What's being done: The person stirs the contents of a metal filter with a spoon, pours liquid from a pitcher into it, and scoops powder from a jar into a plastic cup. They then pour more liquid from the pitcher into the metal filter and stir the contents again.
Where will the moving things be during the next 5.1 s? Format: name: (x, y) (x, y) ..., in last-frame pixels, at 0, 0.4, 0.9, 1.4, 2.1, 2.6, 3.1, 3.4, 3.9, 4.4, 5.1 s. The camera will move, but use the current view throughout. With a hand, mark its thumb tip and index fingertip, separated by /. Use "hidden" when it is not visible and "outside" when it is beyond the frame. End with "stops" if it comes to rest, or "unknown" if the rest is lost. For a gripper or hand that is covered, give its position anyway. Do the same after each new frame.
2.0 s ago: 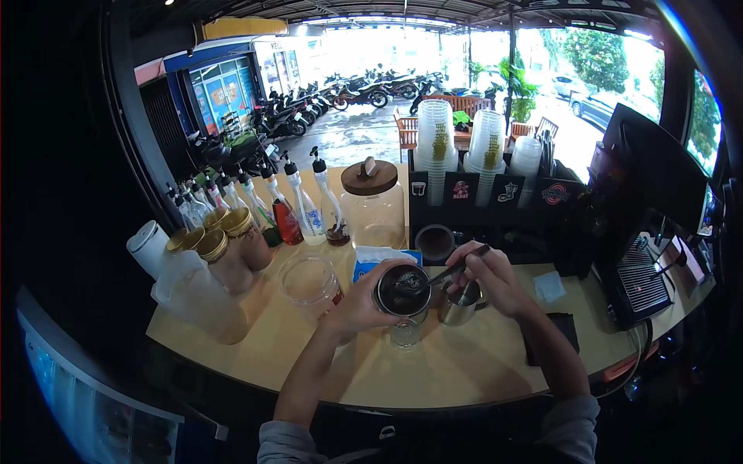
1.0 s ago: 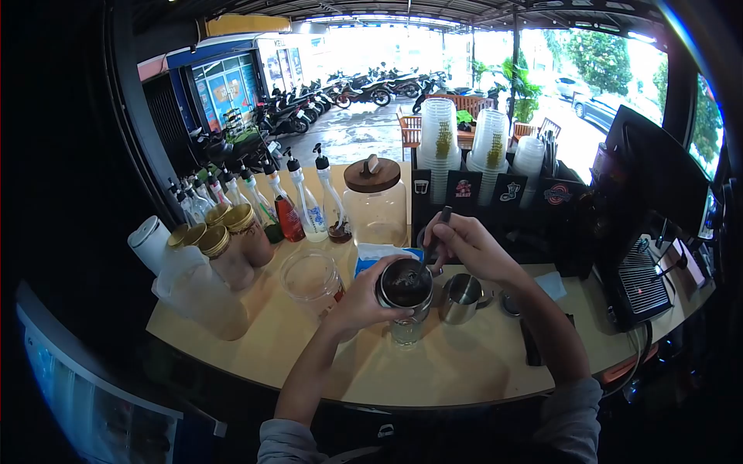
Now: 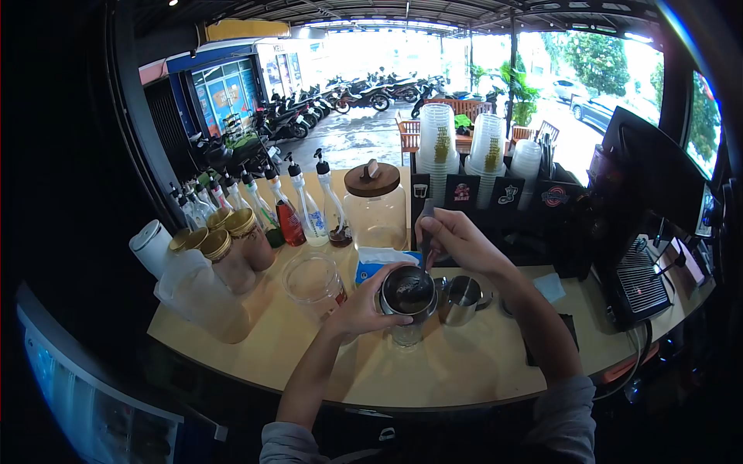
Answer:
metal coffee filter: (407, 293) (404, 289) (409, 291) (408, 292) (403, 289) (407, 296) (407, 299) (407, 301) (403, 311) stops
metal spoon: (425, 249) (427, 256) (428, 250) (418, 252) (428, 248) (439, 260) (426, 298) (428, 302) (400, 287) (396, 279) (373, 272)
steel pitcher: (461, 300) (461, 300) (461, 300) (461, 300) (461, 300) (461, 300) hidden hidden hidden (459, 300) (469, 275)
left hand: (413, 322)/(411, 262) (415, 315)/(403, 260) (419, 317)/(409, 260) (417, 318)/(409, 259) (415, 309)/(399, 259) (430, 310)/(391, 272) (430, 313)/(392, 274) (424, 317)/(394, 272) (406, 297)/(403, 275) (394, 278)/(393, 271) (375, 267)/(370, 266)
right hand: (420, 217)/(417, 239) (434, 227)/(429, 242) (432, 218)/(427, 239) (411, 228)/(413, 250) (433, 217)/(428, 237) (450, 223)/(445, 242) (426, 310)/(428, 297) (430, 314)/(430, 300) (410, 301)/(407, 286) (483, 290)/(482, 291) (499, 249)/(499, 263)

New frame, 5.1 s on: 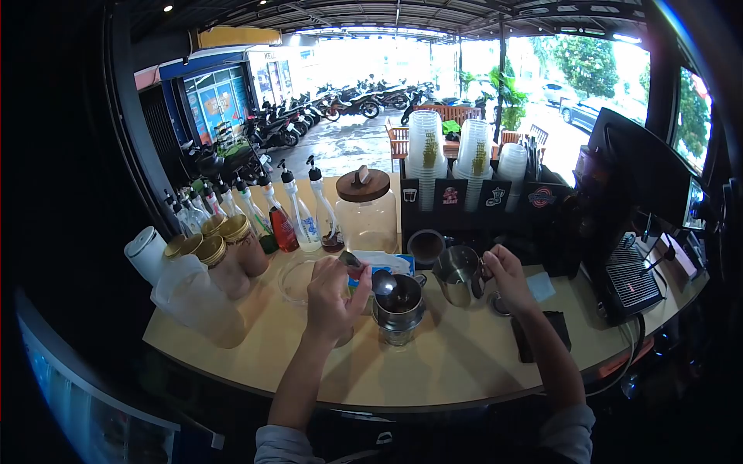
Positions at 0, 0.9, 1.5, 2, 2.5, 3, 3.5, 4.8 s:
steel pitcher: (459, 275) (438, 260) (437, 262) (433, 258) (438, 255) (434, 259) (438, 263) (431, 257)
left hand: (368, 267)/(363, 266) (364, 274)/(361, 270) (362, 273)/(358, 270) (359, 274)/(356, 273) (362, 274)/(358, 272) (364, 275)/(359, 274) (365, 276)/(362, 274) (366, 278)/(357, 280)
right hand: (487, 248)/(487, 262) (442, 233)/(459, 242) (439, 235)/(457, 243) (436, 232)/(453, 238) (443, 228)/(461, 237) (439, 234)/(458, 240) (443, 237)/(465, 245) (434, 231)/(453, 238)

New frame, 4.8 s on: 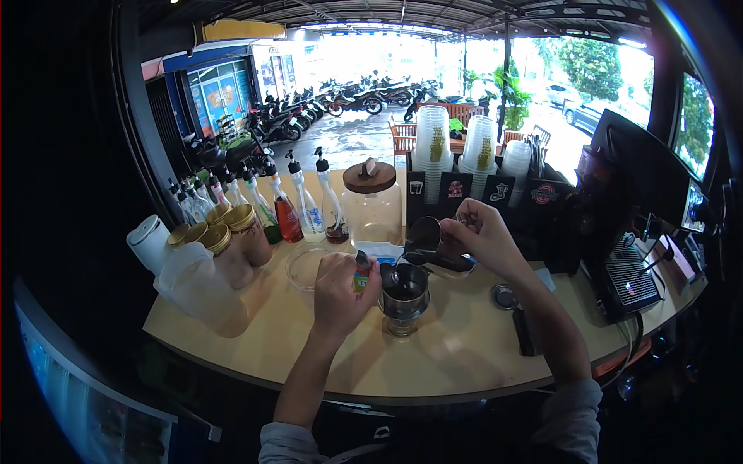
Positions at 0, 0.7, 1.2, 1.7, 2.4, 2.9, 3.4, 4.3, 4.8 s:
metal coffee filter: (404, 292) (404, 292) (404, 292) (404, 292) (403, 285) (404, 284) (403, 284) (403, 279) (400, 277)
metal spoon: (373, 266) (382, 276) (386, 277) (403, 268) (423, 283) (423, 282) (424, 284) (426, 281) (430, 272)
steel pitcher: (438, 246) (462, 286) stops
left hand: (375, 264)/(366, 267) (381, 270)/(382, 265) (384, 275)/(385, 270) (415, 287)/(414, 269) (421, 309)/(395, 269) (423, 310)/(396, 269) (422, 310)/(396, 271) (414, 303)/(383, 254) (416, 298)/(385, 256)
right hand: (442, 220)/(460, 227) (480, 262)/(486, 271) (480, 279)/(483, 286) (422, 290)/(411, 267) (430, 300)/(426, 292) (432, 301)/(428, 293) (428, 303)/(428, 291) (431, 287)/(426, 280) (449, 262)/(434, 270)

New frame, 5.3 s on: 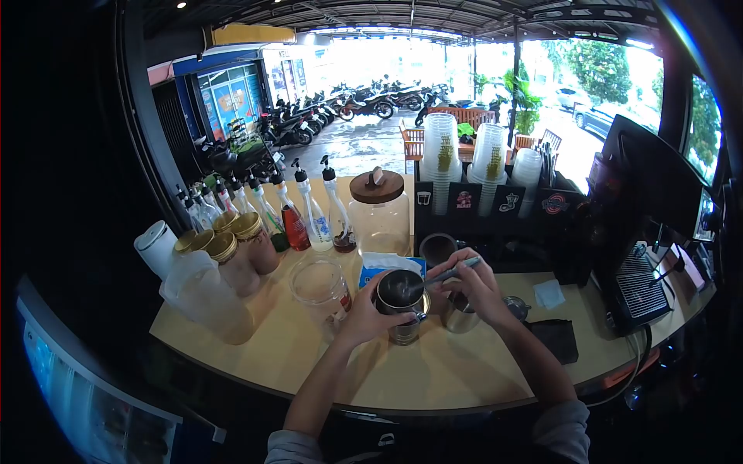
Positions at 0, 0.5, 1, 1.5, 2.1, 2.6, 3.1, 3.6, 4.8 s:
metal spoon: (441, 276) (448, 271) (444, 265) (443, 258) (431, 269) (431, 248) (422, 246) (424, 252) (418, 240)
left hand: (414, 315)/(398, 271) (418, 313)/(404, 265) (412, 316)/(406, 259) (411, 312)/(403, 257) (415, 304)/(393, 258) (413, 312)/(401, 258) stops
right hand: (459, 258)/(446, 262) (469, 247)/(459, 252) (464, 237)/(455, 243) (458, 233)/(451, 237) (446, 243)/(440, 245) (434, 224)/(429, 230) (421, 224)/(418, 237) (433, 220)/(429, 228) (422, 213)/(419, 221)

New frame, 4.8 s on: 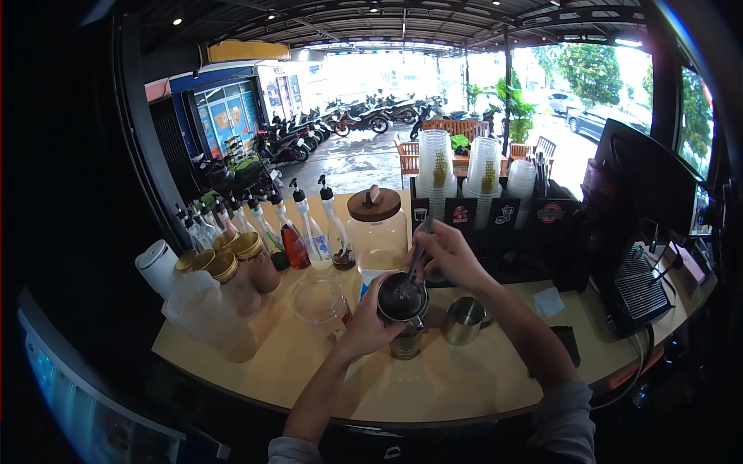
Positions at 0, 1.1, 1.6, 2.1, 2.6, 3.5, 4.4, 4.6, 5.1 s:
metal spoon: (416, 258) (433, 265) (434, 276) (435, 270) (437, 266) (428, 265) (431, 273) (431, 275) (445, 265)
right hand: (418, 231)/(416, 239) (465, 233)/(455, 237) (452, 250)/(445, 256) (445, 240)/(440, 248) (442, 237)/(439, 243) (432, 240)/(427, 246) (434, 245)/(429, 251) (435, 245)/(430, 252) (484, 236)/(473, 240)

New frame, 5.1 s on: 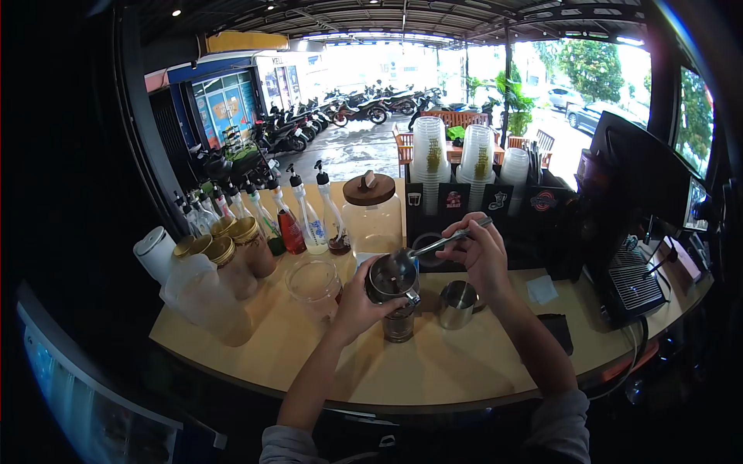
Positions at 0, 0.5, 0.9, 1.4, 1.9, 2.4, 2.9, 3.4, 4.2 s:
metal coffee filter: (392, 281) (392, 288) (395, 292) (395, 297) stops
metal spoon: (437, 245) (455, 251) (450, 257) (437, 266) (409, 279) (396, 272) (392, 271) (374, 270) (361, 277)
steel pitcher: (456, 304) (456, 304) (456, 304) (456, 304) (456, 304) (456, 304) (455, 306) (454, 279) (422, 255)
left hand: (407, 300)/(387, 255) (407, 307)/(383, 263) (409, 309)/(383, 268) (408, 311)/(377, 266) (402, 284)/(399, 276) (395, 275)/(389, 271) (390, 276)/(385, 270) (377, 269)/(372, 267) (359, 272)/(356, 266)
right hand: (474, 217)/(464, 220) (497, 231)/(487, 234) (487, 238)/(478, 240) (465, 245)/(455, 249) (419, 293)/(418, 269) (486, 299)/(485, 299) (476, 298)/(475, 304) (479, 264)/(482, 271) (440, 236)/(452, 238)

